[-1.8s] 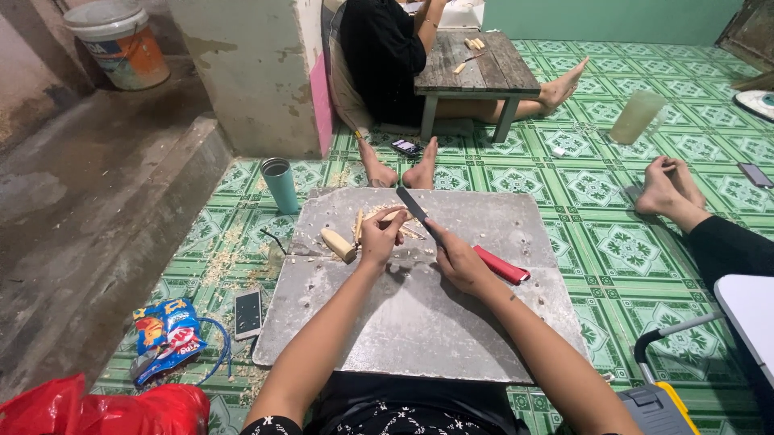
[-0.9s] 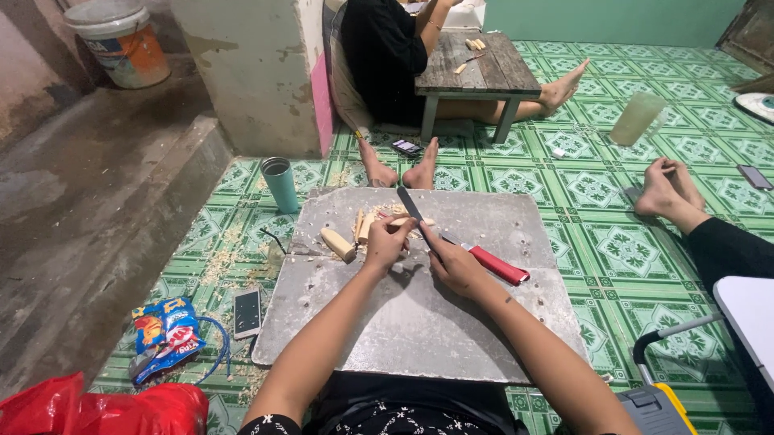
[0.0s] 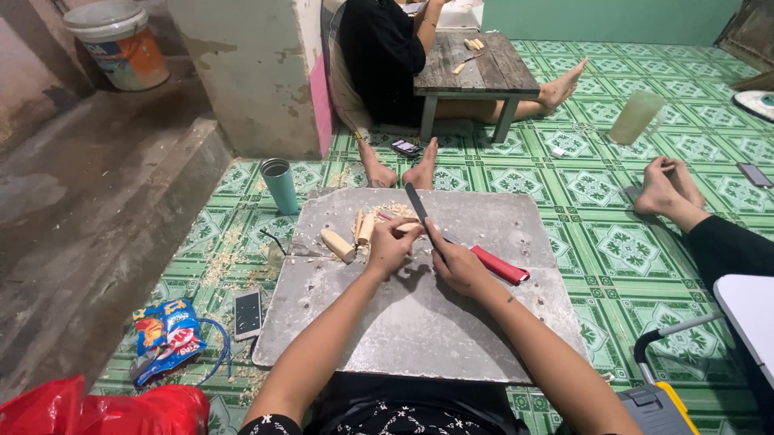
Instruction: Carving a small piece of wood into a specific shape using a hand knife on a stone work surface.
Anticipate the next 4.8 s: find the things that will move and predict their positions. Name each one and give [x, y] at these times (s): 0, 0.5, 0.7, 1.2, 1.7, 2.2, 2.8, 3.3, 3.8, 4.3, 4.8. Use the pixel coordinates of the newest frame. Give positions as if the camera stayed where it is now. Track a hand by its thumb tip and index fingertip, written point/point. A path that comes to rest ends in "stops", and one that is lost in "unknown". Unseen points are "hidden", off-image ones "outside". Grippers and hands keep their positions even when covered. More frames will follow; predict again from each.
left hand: [422, 229]/[419, 220] [421, 226]/[417, 220] [410, 217]/[407, 211] [413, 224]/[410, 213] [423, 229]/[421, 220] [424, 232]/[423, 222] [420, 227]/[417, 217] [420, 228]/[419, 219] [405, 213]/[407, 209] [407, 214]/[408, 212] [423, 224]/[419, 221]

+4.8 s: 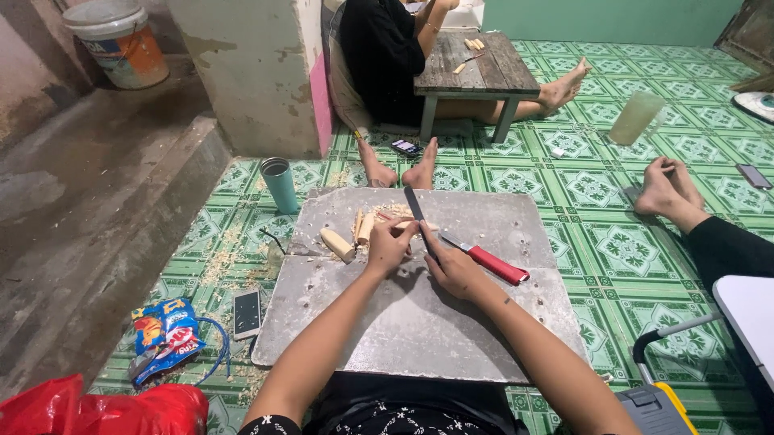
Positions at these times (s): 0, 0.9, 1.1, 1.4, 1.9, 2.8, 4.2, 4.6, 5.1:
left hand: [422, 224]/[418, 221] [410, 219]/[411, 217] [423, 226]/[423, 222] [423, 230]/[422, 224] [424, 231]/[422, 228] [406, 215]/[406, 211] [420, 226]/[419, 219] [429, 238]/[430, 229] [432, 240]/[430, 231]

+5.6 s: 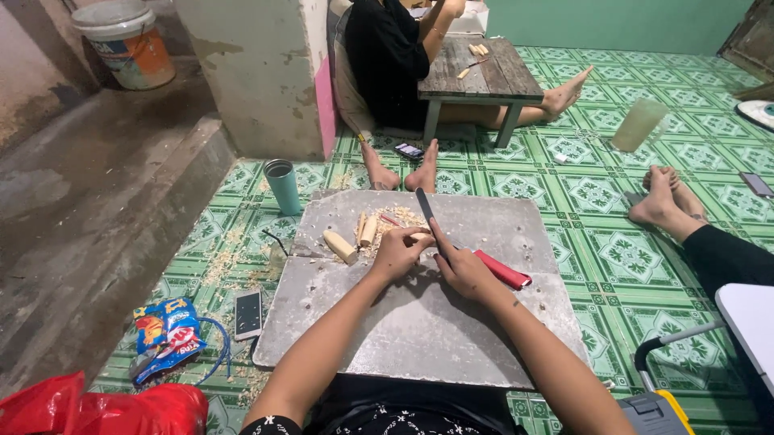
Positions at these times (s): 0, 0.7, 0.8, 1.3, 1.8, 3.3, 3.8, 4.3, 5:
long dark flat blade: [429, 217] [455, 211] [466, 206] [486, 210] [475, 215] [451, 218] [434, 218] [422, 221] [423, 222]
small tapered wood piece: [418, 237] [410, 220] [411, 220] [418, 227] [428, 241] [416, 230] [417, 225] [407, 221] [411, 225]
left hand: [435, 240]/[434, 233] [403, 212]/[407, 212] [401, 213]/[407, 215] [412, 218]/[416, 225] [427, 227]/[427, 242] [430, 241]/[424, 224] [431, 235]/[422, 225] [416, 224]/[410, 218] [425, 233]/[417, 225]
right hand: [437, 259]/[430, 222] [454, 239]/[460, 206] [461, 233]/[458, 214] [451, 241]/[468, 232] [436, 247]/[461, 239] [450, 235]/[450, 242] [445, 243]/[436, 219] [436, 251]/[426, 224] [435, 254]/[426, 227]

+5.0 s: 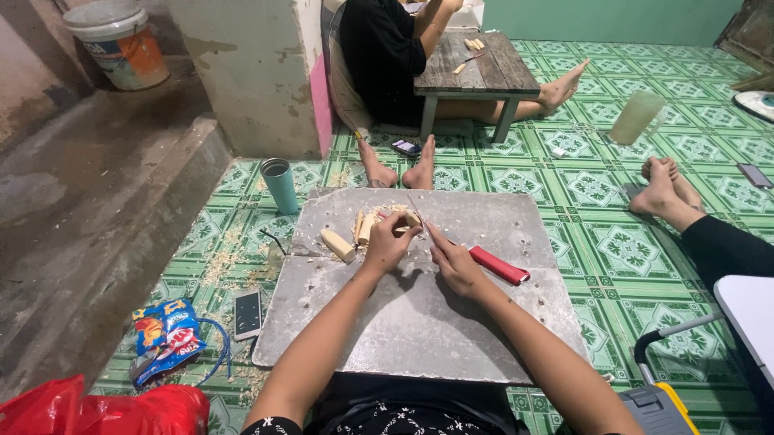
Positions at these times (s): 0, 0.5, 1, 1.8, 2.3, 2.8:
long dark flat blade: [421, 219] [422, 222] [424, 222] [431, 222] stops
small tapered wood piece: [409, 221] [407, 221] [412, 223] [425, 236] [431, 240] [431, 243]
left hand: [423, 229]/[415, 222] [421, 228]/[413, 223] [425, 231]/[418, 225] [439, 247]/[433, 238] [443, 250]/[439, 244] [442, 251]/[440, 247]
right hand: [433, 250]/[424, 223] [430, 265]/[422, 225] [437, 262]/[423, 221] [442, 260]/[429, 220] [446, 263]/[432, 218] [446, 254]/[436, 217]

